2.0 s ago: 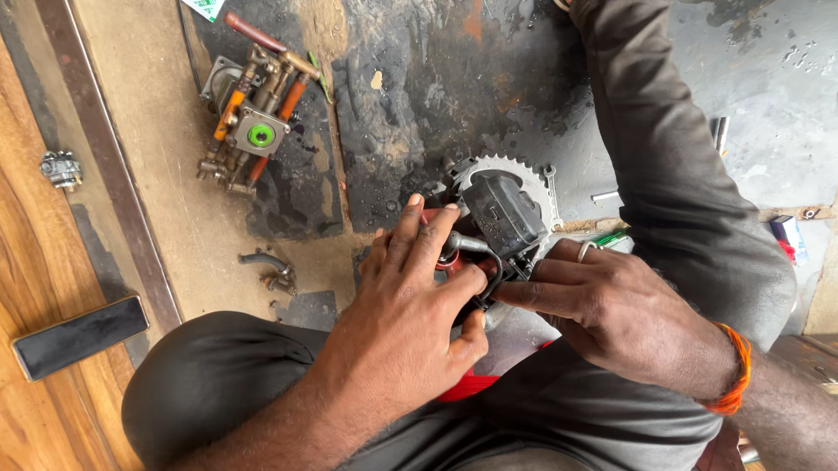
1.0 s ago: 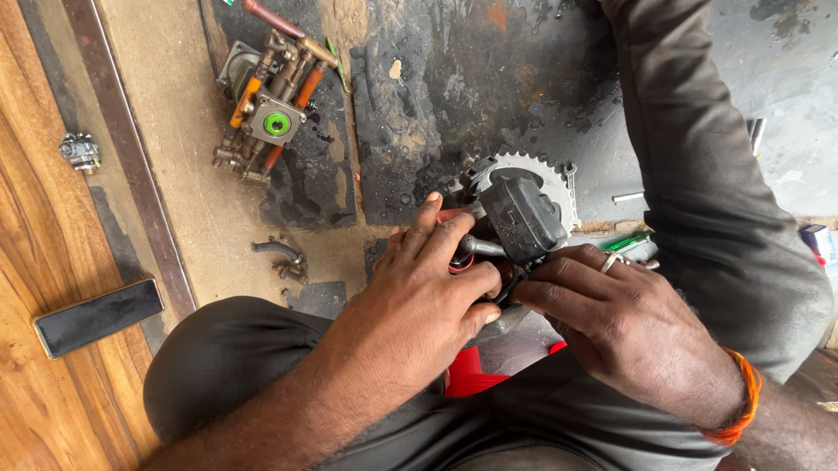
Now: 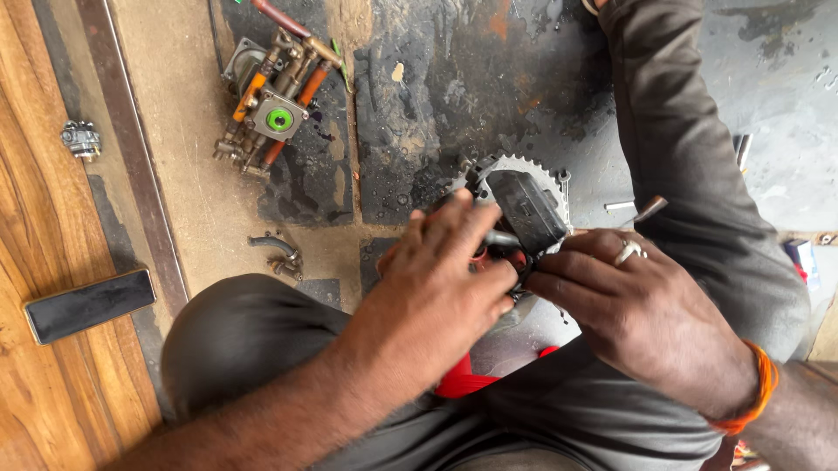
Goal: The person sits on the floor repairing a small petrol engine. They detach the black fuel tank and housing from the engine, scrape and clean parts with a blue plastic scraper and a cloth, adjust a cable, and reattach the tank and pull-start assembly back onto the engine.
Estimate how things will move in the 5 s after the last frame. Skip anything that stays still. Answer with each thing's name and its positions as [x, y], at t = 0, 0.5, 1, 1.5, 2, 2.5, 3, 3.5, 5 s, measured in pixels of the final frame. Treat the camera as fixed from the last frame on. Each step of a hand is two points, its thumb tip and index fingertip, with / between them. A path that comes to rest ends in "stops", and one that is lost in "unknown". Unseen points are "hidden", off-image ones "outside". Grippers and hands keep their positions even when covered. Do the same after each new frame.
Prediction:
small petrol engine with red cover: [504, 268] [493, 260] [483, 260] [480, 259] [476, 260] [478, 266] [481, 267] [486, 265] [485, 272]
left hand: [510, 314]/[502, 277] [494, 302]/[502, 277] [495, 306]/[500, 228] [486, 292]/[493, 211] [493, 296]/[497, 220] [496, 293]/[497, 260] [491, 300]/[492, 274] [492, 299]/[500, 262] [490, 284]/[487, 260]
right hand: [579, 308]/[533, 274] [572, 318]/[533, 269] [555, 322]/[500, 272] [548, 311]/[505, 271] [526, 301]/[522, 275] [527, 297]/[518, 271] [530, 285]/[538, 259] [540, 304]/[543, 268] [525, 324]/[527, 298]

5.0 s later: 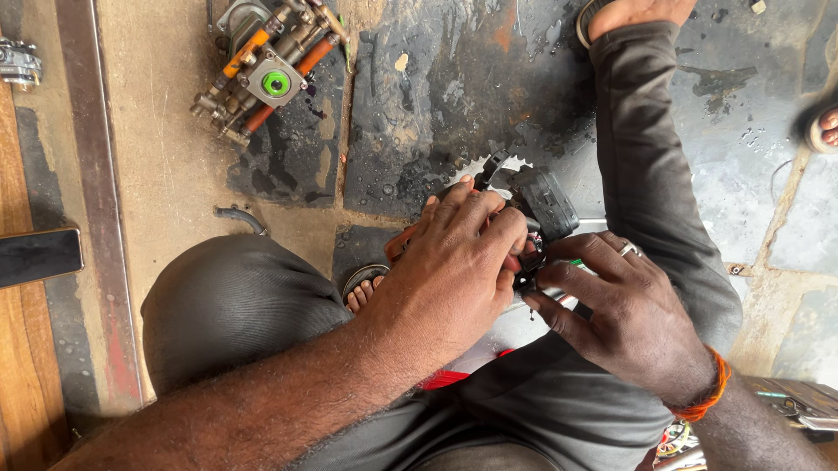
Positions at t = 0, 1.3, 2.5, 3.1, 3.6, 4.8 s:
small petrol engine with red cover: [504, 255] [516, 249] [484, 221] [491, 240] [499, 216] [484, 216]
left hand: [510, 266]/[515, 241] [513, 280]/[516, 241] [485, 237]/[439, 179] [502, 258]/[449, 183] [438, 160]/[453, 161] [424, 143]/[400, 126]
right hand: [533, 309]/[540, 283] [455, 328]/[553, 274] [553, 227]/[534, 207] [609, 241]/[528, 224] [541, 187]/[556, 174] [798, 339]/[824, 329]

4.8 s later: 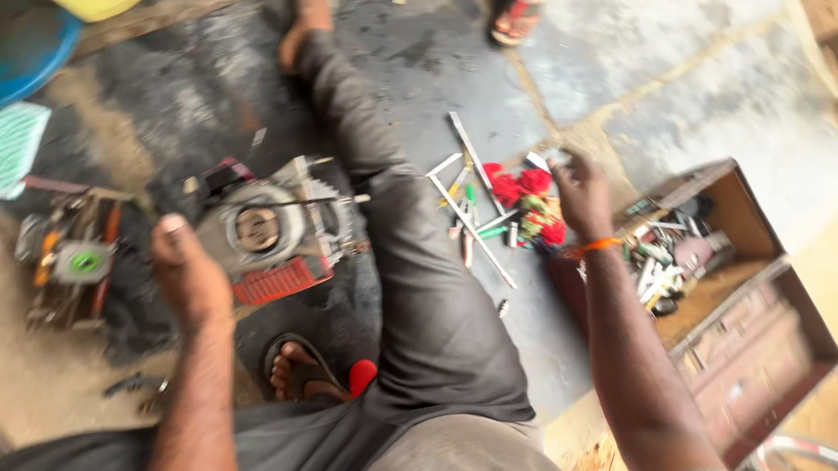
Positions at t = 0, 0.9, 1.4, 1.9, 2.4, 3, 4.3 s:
multicoloured cleaning rag: [529, 207] [578, 211] [549, 204] [536, 205] [549, 200] [534, 203] [550, 233]
left hand: [174, 217]/[177, 222] [555, 211]/[532, 199] [581, 222]/[579, 217] [563, 210]/[552, 200] [535, 201]/[546, 222] [496, 190]/[516, 210] [114, 317]/[84, 302]
right hand: [543, 156]/[558, 139] [592, 211]/[589, 204] [547, 216]/[578, 189] [543, 213]/[563, 193] [553, 215]/[567, 199] [501, 249]/[511, 229] [516, 243]/[524, 222]

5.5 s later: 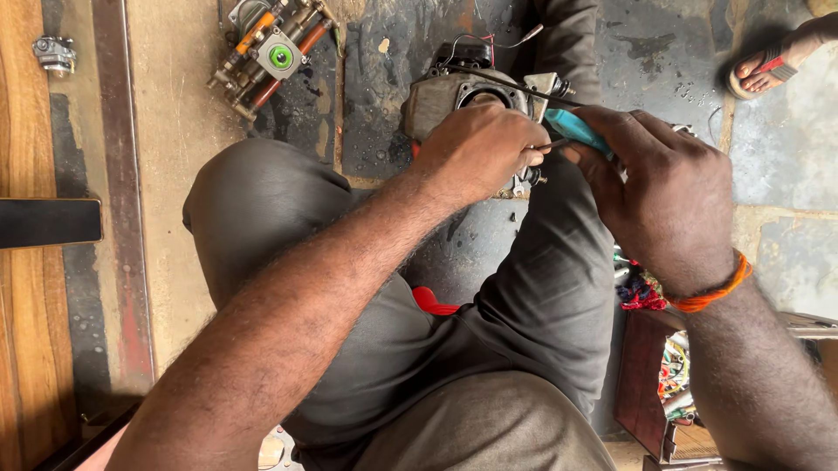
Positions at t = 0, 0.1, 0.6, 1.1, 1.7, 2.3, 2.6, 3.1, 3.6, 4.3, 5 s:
T-handle hex key with blue grip: [571, 131] [567, 128] [530, 129] [538, 116] [534, 143] [541, 130] [535, 139] [533, 125] [512, 147] [512, 135] [510, 147]
left hand: [545, 160]/[542, 150] [542, 156]/[538, 148] [532, 150]/[511, 143] [523, 145]/[517, 149] [528, 140]/[499, 146] [529, 152]/[512, 149] [526, 155]/[519, 149] [524, 154]/[505, 152] [505, 154]/[502, 143] [521, 154]/[539, 130] [522, 157]/[535, 124]
right hand: [567, 155]/[583, 117] [562, 153]/[580, 116] [562, 146]/[535, 107] [558, 155]/[553, 107] [549, 138]/[530, 129] [560, 127]/[540, 96] [552, 132]/[565, 72] [546, 123]/[536, 84] [545, 146]/[522, 117] [569, 179]/[577, 157] [536, 130]/[528, 118]

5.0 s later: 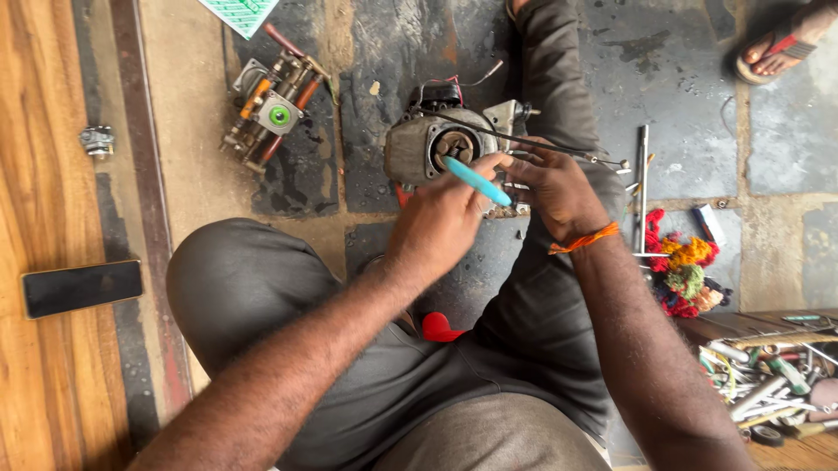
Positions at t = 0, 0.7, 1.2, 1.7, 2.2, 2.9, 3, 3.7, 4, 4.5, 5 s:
T-handle hex key with blue grip: [477, 181] [466, 164] [478, 166] [481, 168] [483, 171] [463, 172] [464, 193] [473, 192] [480, 195] [453, 220] [503, 337]
metal mounting bracket with two studs: [504, 141] [502, 143] [503, 143] [503, 143] [504, 144] [503, 143] [504, 143] [504, 146] [506, 145] [518, 149] [569, 236]
left hand: [489, 189]/[498, 156] [497, 192]/[475, 158] [494, 177]/[479, 161] [500, 179]/[483, 169] [488, 186]/[477, 181] [506, 186]/[473, 168] [509, 196]/[488, 155] [489, 191]/[485, 176] [491, 191]/[483, 178] [501, 202]/[502, 192] [545, 290]/[547, 274]
right hand: [510, 157]/[505, 145] [510, 156]/[503, 145] [509, 157]/[502, 145] [509, 157]/[502, 145] [506, 156]/[500, 146] [506, 156]/[498, 145] [507, 157]/[499, 146] [509, 158]/[504, 148] [514, 149]/[507, 150] [535, 156]/[518, 144] [578, 238]/[561, 223]

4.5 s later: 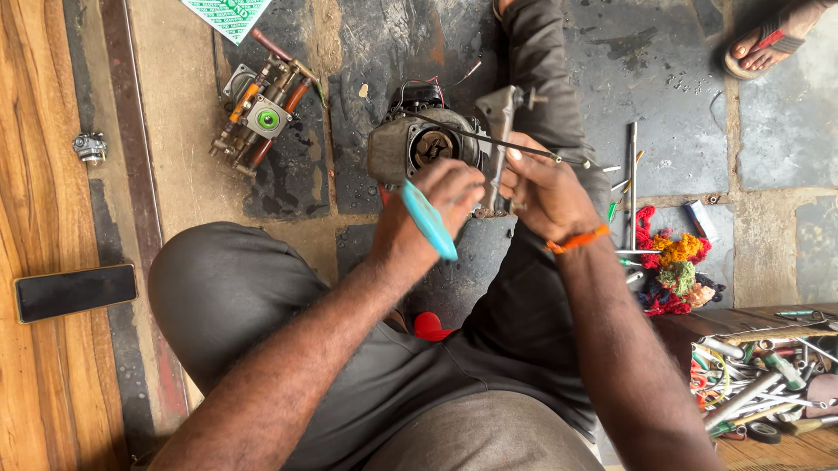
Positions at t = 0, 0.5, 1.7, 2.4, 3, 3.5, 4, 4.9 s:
T-handle hex key with blue grip: [432, 218] [481, 333] [366, 250] [404, 186] [136, 108] [244, 243] [298, 257] hidden
metal mounting bracket with two studs: [498, 147] [549, 233] [532, 240] [495, 229] hidden hidden hidden [633, 107]
left hand: [480, 200]/[479, 190] [523, 286]/[524, 269] [470, 253]/[492, 254] [471, 269]/[486, 257] [175, 235]/[228, 267] [258, 267]/[266, 277] [276, 289]/[290, 285] [266, 319]/[272, 320]
right hand: [514, 153]/[499, 142] [560, 235]/[543, 220] [534, 254]/[538, 238] [514, 225]/[509, 214] [679, 211]/[691, 194] unknown

